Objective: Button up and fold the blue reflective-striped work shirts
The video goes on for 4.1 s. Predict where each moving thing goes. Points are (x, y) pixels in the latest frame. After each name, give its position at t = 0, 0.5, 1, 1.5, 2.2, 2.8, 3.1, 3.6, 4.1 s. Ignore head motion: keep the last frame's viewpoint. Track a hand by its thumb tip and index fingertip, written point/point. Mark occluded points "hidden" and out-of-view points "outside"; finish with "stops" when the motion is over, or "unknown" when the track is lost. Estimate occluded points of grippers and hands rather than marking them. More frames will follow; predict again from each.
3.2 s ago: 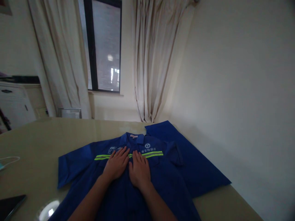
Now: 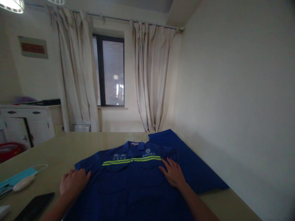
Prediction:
left hand: (90, 173)/(83, 179) (104, 154)/(103, 150) (117, 167)/(116, 157) (118, 169)/(122, 168) (106, 166)/(110, 158) (122, 164)/(119, 156) (140, 175)/(139, 164) (141, 179)/(141, 169) (141, 180)/(142, 170)

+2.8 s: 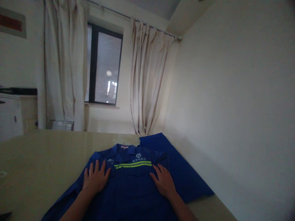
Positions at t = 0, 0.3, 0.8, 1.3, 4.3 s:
blue work shirt with reflective stripe: (122, 186) (124, 186) (124, 186) (123, 184) (124, 173)
left hand: (108, 169)/(105, 160) (129, 182)/(128, 170) (129, 187)/(130, 175) (129, 188)/(130, 177) (85, 152)/(78, 147)

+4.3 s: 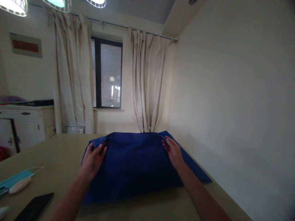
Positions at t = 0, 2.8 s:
blue work shirt with reflective stripe: (134, 165) (166, 153)
left hand: (101, 148)/(96, 145) (151, 176)/(147, 169)
right hand: (167, 140)/(166, 138) (148, 141)/(146, 134)

